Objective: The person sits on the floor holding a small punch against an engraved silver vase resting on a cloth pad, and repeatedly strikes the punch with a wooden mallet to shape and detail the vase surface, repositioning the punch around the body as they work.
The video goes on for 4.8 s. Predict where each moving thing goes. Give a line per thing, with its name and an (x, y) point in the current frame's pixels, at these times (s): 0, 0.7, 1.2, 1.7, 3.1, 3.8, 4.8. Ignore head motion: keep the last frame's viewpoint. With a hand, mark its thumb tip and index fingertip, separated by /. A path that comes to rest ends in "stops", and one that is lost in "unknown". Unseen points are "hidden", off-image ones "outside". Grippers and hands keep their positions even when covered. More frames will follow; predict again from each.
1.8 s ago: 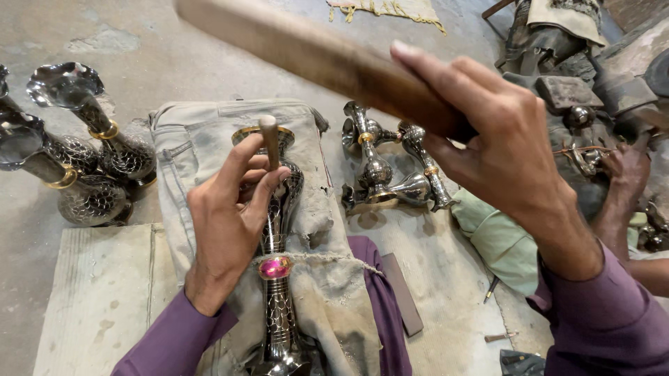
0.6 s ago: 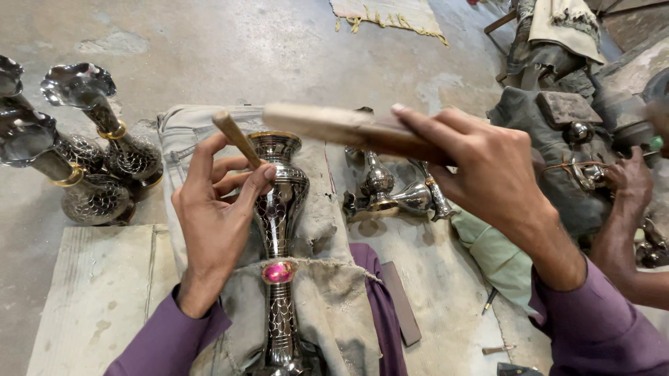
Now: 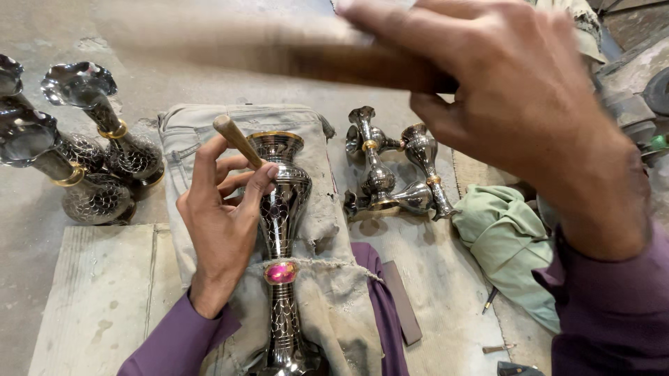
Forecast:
flat wooden mallet: (303, 54) (321, 85) (355, 104) (393, 130) (378, 87) (352, 76) (320, 86)
small metal punch: (241, 145) (257, 137) (288, 140) (303, 139) (288, 135) (260, 132) (247, 155)
left hand: (272, 167)/(237, 134) (279, 164)/(252, 130) (286, 168)/(284, 127) (294, 172)/(307, 133) (287, 165)/(290, 123) (276, 165)/(255, 127) (273, 179)/(243, 145)
right hand: (419, 73)/(357, 11) (402, 91)/(351, 35) (430, 125)/(403, 73) (442, 180)/(433, 121) (441, 130)/(424, 84) (423, 86)/(372, 38) (418, 95)/(370, 49)

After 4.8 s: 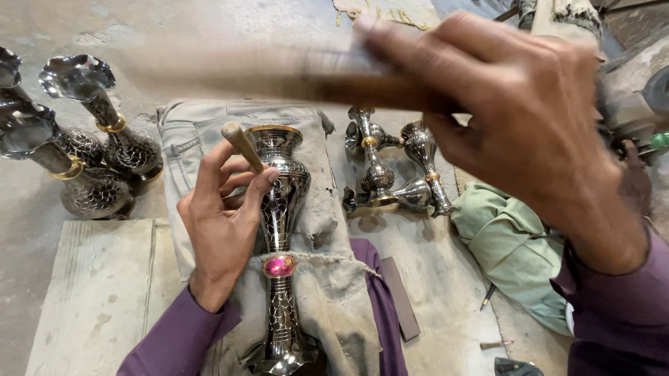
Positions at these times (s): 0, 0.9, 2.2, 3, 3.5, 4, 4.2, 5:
flat wooden mallet: (319, 78) (292, 22) (367, 99) (405, 78) (385, 64) (352, 90) (343, 58) (322, 53)
small metal punch: (246, 149) (233, 139) (279, 121) (309, 130) (281, 125) (257, 131) stops
left hand: (271, 173)/(241, 139) (264, 161)/(230, 127) (289, 151)/(278, 106) (291, 157)/(311, 120) (290, 156)/(279, 112) (279, 161)/(255, 124) (279, 157)/(256, 125) (284, 158)/(256, 120)
right hand: (416, 89)/(369, 41) (410, 62)/(359, 5) (422, 136)/(407, 77) (448, 145)/(438, 85) (436, 119)/(422, 49) (421, 101)/(395, 45) (423, 107)/(383, 64) (429, 86)/(389, 39)

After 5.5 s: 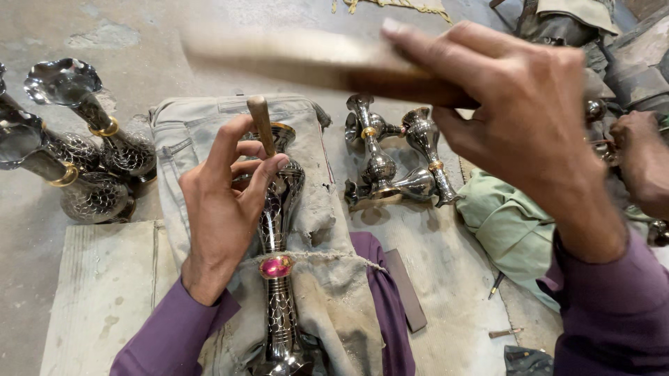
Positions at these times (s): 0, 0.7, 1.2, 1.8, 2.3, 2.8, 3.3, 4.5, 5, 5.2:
flat wooden mallet: (340, 67) (366, 82) (407, 79) (381, 169) (404, 116) (408, 108) (404, 127) (447, 323) (428, 281) (393, 283)
small metal punch: (263, 126) (290, 124) (298, 131) (302, 123) (308, 126) (295, 122) (310, 121) hidden hidden hidden
left hand: (283, 155)/(258, 114) (291, 159)/(286, 113) (291, 163)/(295, 121) (295, 155)/(305, 110) (290, 156)/(309, 115) (299, 154)/(296, 108) (300, 153)/(313, 113) (107, 350)/(84, 319) unknown
right hand: (434, 96)/(396, 42) (432, 128)/(418, 73) (436, 137)/(430, 80) (422, 201)/(404, 152) (449, 154)/(450, 107) (453, 147)/(450, 95) (443, 172)/(441, 117) (383, 323)/(400, 317) (379, 314)/(385, 311) (360, 321)/(369, 317)

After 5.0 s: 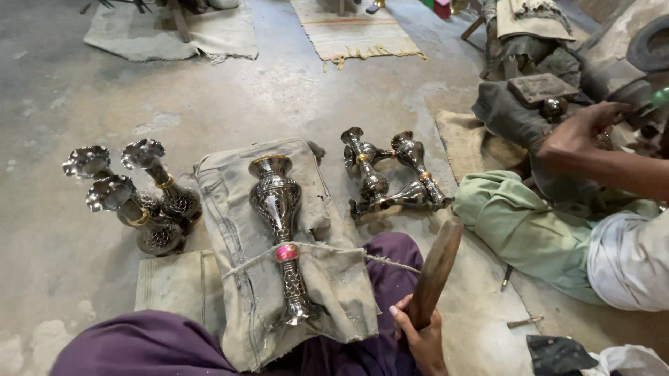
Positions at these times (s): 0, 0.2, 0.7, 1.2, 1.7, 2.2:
flat wooden mallet: (433, 276) (400, 280) (301, 355) (292, 350) (378, 205) (325, 171)
small metal punch: hidden hidden (158, 281) (244, 207) (293, 205) (287, 201)
right hand: (393, 311)/(399, 308) (376, 317)/(384, 314) (300, 350)/(299, 335) (328, 342)/(317, 322) (373, 267)/(386, 244) (354, 226)/(367, 197)

